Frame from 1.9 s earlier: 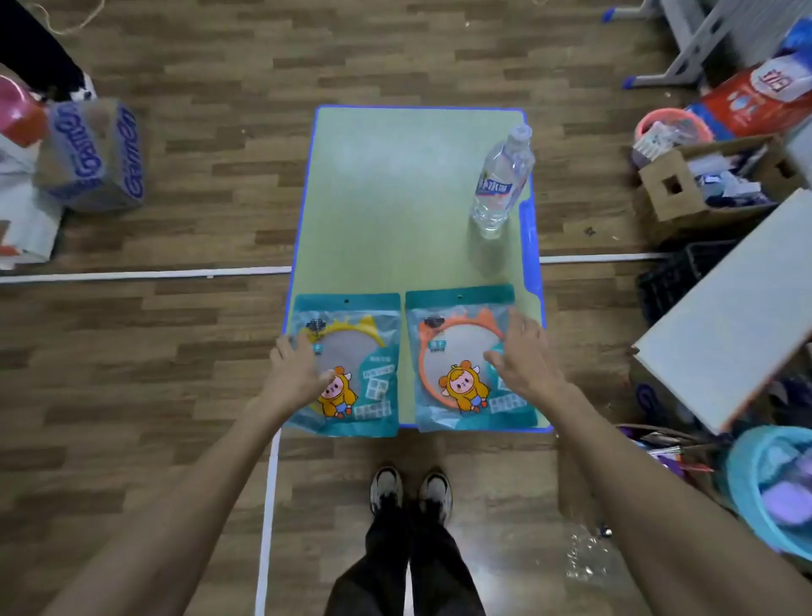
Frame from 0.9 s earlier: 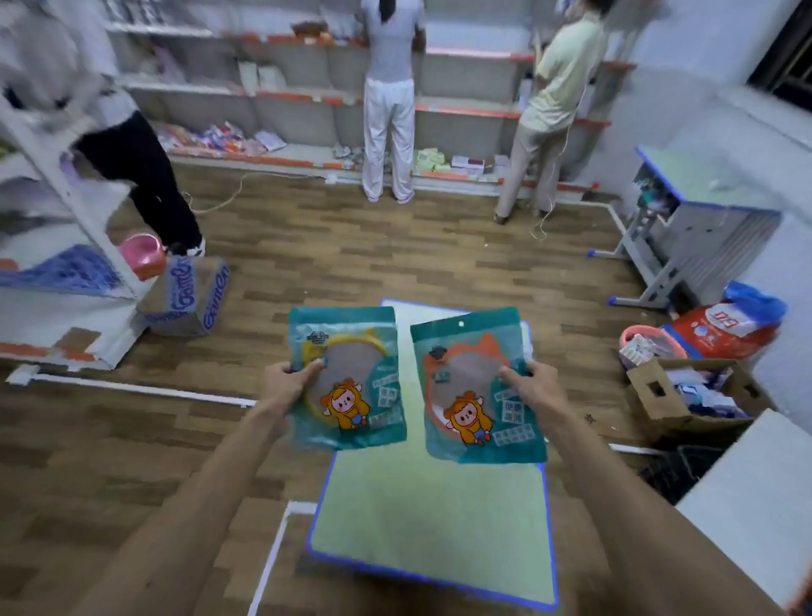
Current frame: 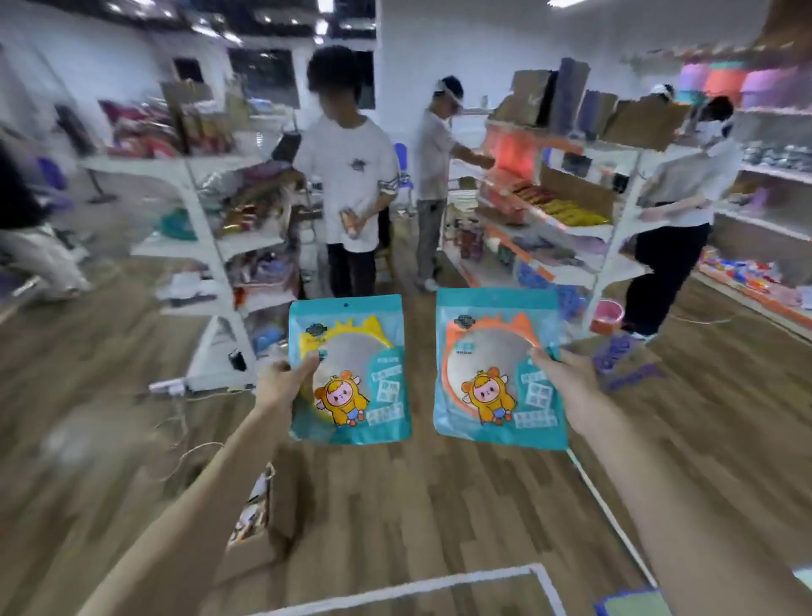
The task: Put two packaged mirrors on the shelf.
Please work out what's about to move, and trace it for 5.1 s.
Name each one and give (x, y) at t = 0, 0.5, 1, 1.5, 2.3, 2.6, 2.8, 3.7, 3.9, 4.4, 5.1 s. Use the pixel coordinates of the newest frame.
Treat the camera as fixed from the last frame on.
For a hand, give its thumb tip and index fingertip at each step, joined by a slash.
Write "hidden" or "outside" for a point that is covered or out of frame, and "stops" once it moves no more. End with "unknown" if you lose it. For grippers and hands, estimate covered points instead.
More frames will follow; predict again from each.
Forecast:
yellow mirror in teal pouch: (349, 370) outside outside outside outside outside outside (1, 179) (21, 172) (75, 162) (143, 146)
orange mirror in teal pouch: (499, 368) (103, 425) outside outside outside outside outside (65, 185) (83, 181) (121, 174) (180, 162)
left hand: (322, 354)/(314, 370) outside outside outside outside outside outside outside (15, 169)/(17, 174) (71, 161)/(72, 164) (147, 149)/(147, 152)
right hand: (529, 353)/(531, 359) (112, 397)/(118, 400) outside outside outside outside outside (63, 173)/(63, 177) (82, 171)/(82, 174) (122, 166)/(120, 168) (181, 156)/(180, 158)

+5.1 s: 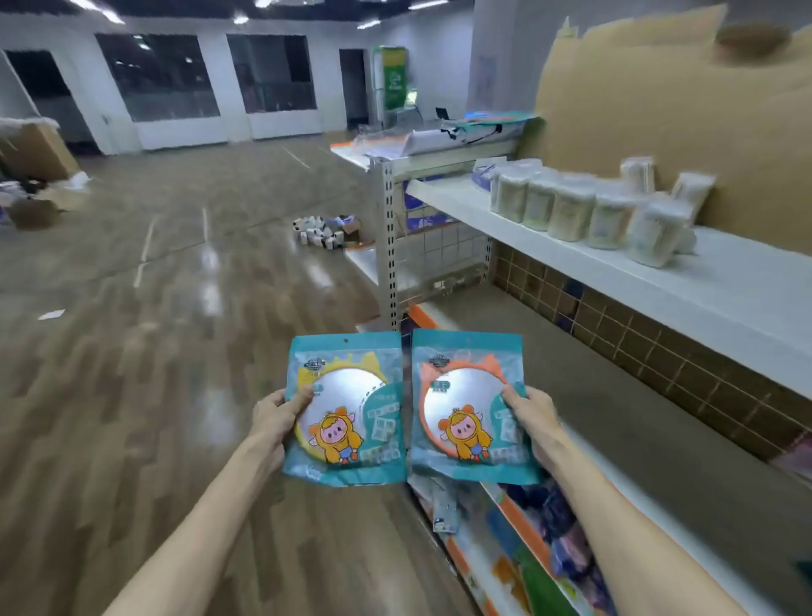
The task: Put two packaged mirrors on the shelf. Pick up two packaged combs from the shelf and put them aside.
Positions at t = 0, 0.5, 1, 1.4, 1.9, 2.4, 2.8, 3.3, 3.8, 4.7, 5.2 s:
yellow mirror in teal pouch: (345, 409) (414, 326) (447, 307) (460, 302) (472, 309) (474, 317) (477, 323) (464, 306) (464, 306) (464, 306) hidden
orange mirror in teal pouch: (471, 406) (495, 347) (519, 371) (533, 365) (533, 352) (531, 363) (529, 367) (514, 348) (514, 348) (514, 348) hidden
left hand: (316, 390)/(311, 401) (402, 305)/(400, 313) (439, 288)/(435, 293) (453, 282)/(445, 288) (471, 287)/(463, 297) (471, 299)/(466, 300) (466, 303)/(465, 305) (470, 295)/(472, 284) (446, 303)/(466, 277) (475, 509)/(543, 489) outside
right hand: (501, 393)/(498, 404) (517, 327)/(515, 332) (535, 364)/(537, 371) (547, 357)/(547, 364) (549, 340)/(549, 347) (549, 348)/(547, 359) (549, 362)/(563, 371) (514, 339)/(530, 344) (462, 326)/(493, 305) outside outside

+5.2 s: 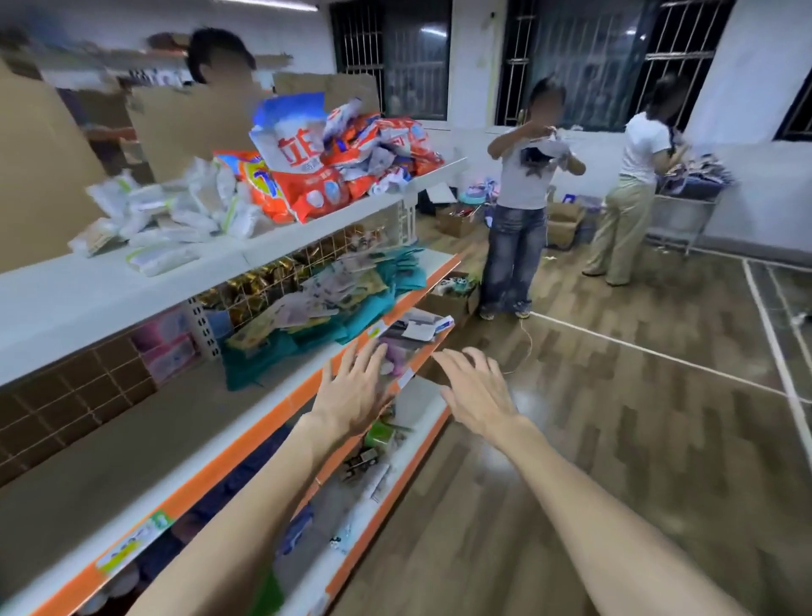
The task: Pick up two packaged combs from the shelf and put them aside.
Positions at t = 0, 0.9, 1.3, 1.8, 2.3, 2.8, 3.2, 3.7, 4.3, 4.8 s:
green comb in card package: hidden hidden hidden (326, 294) (326, 294) (326, 294) (329, 295) (331, 296) (344, 290) (348, 281)
left hand: (396, 385)/(381, 342) (411, 271)/(397, 248) (379, 271)/(360, 254) (363, 286)/(341, 272) (322, 302)/(297, 301) (324, 313)/(304, 308) (327, 313)/(305, 308) (325, 297)/(319, 300) (317, 306)/(318, 305) (306, 299)/(308, 298)
right hand: (443, 386)/(437, 351) (434, 263)/(427, 245) (398, 259)/(389, 248) (391, 260)/(377, 249) (352, 281)/(341, 269) (347, 291)/(338, 279) (347, 291)/(340, 274) (350, 287)/(352, 281) (362, 269)/(360, 270) (365, 263)/(368, 263)

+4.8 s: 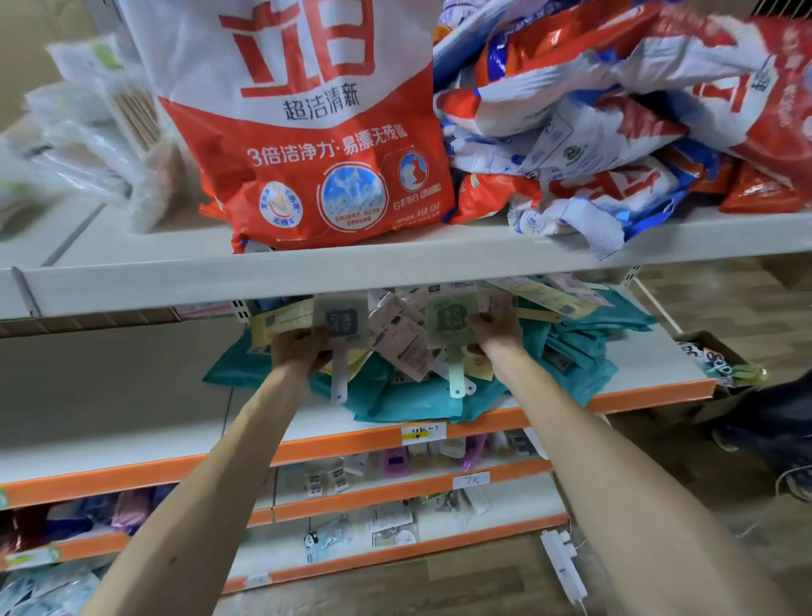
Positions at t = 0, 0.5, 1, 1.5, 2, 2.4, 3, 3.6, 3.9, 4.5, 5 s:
blue comb in card package: (340, 324) (262, 421) outside outside outside outside outside outside outside hidden hidden
green comb in card package: (452, 319) (429, 360) (252, 462) outside outside (16, 380) (71, 380) (27, 387) (13, 393) (4, 396) outside
left hand: (327, 332)/(325, 335) (258, 407)/(255, 418) outside outside outside outside outside outside outside outside outside
right hand: (477, 319)/(477, 323) (452, 371)/(451, 390) (251, 501)/(260, 517) outside outside (5, 379)/(12, 380) (67, 381)/(85, 381) (37, 382)/(37, 390) (23, 385)/(34, 396) (22, 390)/(46, 390) outside

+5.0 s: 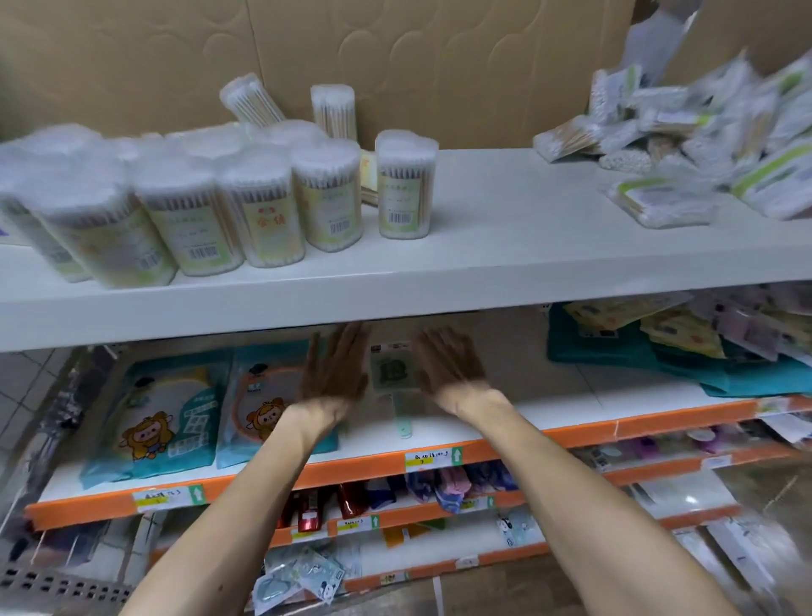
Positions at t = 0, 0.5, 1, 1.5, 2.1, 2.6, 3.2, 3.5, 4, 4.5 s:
beige comb in card package: (804, 297) (804, 297) (804, 297) (804, 297) (804, 297) (804, 297) (804, 297) (804, 297) (798, 303) outside
left hand: (358, 387)/(364, 331) (495, 415)/(507, 353) outside outside outside (796, 341)/(774, 321) (769, 326)/(716, 313) (775, 325)/(719, 313) (761, 328)/(752, 315) (765, 327)/(761, 321)
right hand: (418, 377)/(417, 339) (587, 444)/(597, 380) outside outside outside outside outside/(811, 284) (806, 317)/(803, 291) (800, 316)/(803, 300) outside

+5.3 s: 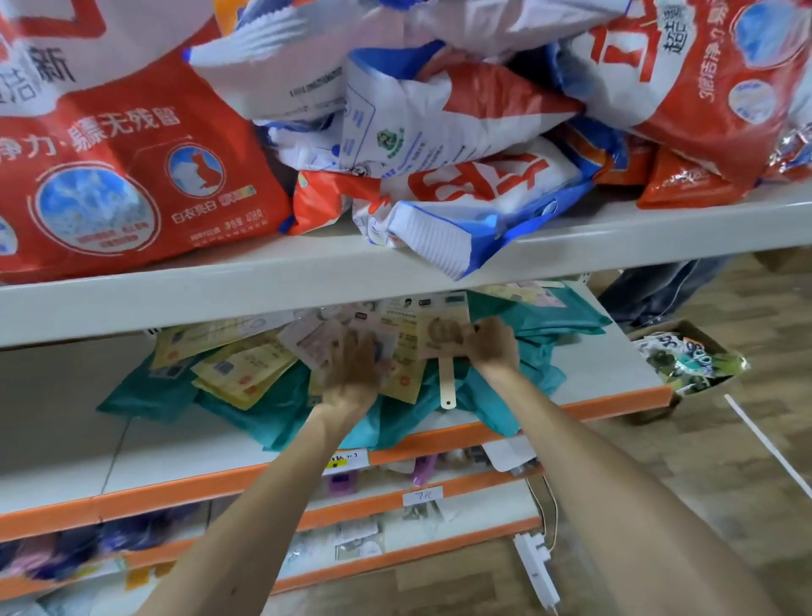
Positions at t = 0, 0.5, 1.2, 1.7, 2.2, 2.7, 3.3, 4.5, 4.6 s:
blue comb in card package: (358, 343) (364, 362) (73, 450) outside outside outside outside outside outside
beige comb in card package: (443, 330) (440, 342) (281, 367) outside outside outside outside outside outside
left hand: (385, 357)/(372, 351) (356, 358)/(345, 359) (68, 442)/(62, 453) outside outside outside outside outside outside
right hand: (471, 329)/(470, 350) (466, 331)/(466, 351) (319, 355)/(322, 365) outside outside outside outside outside outside

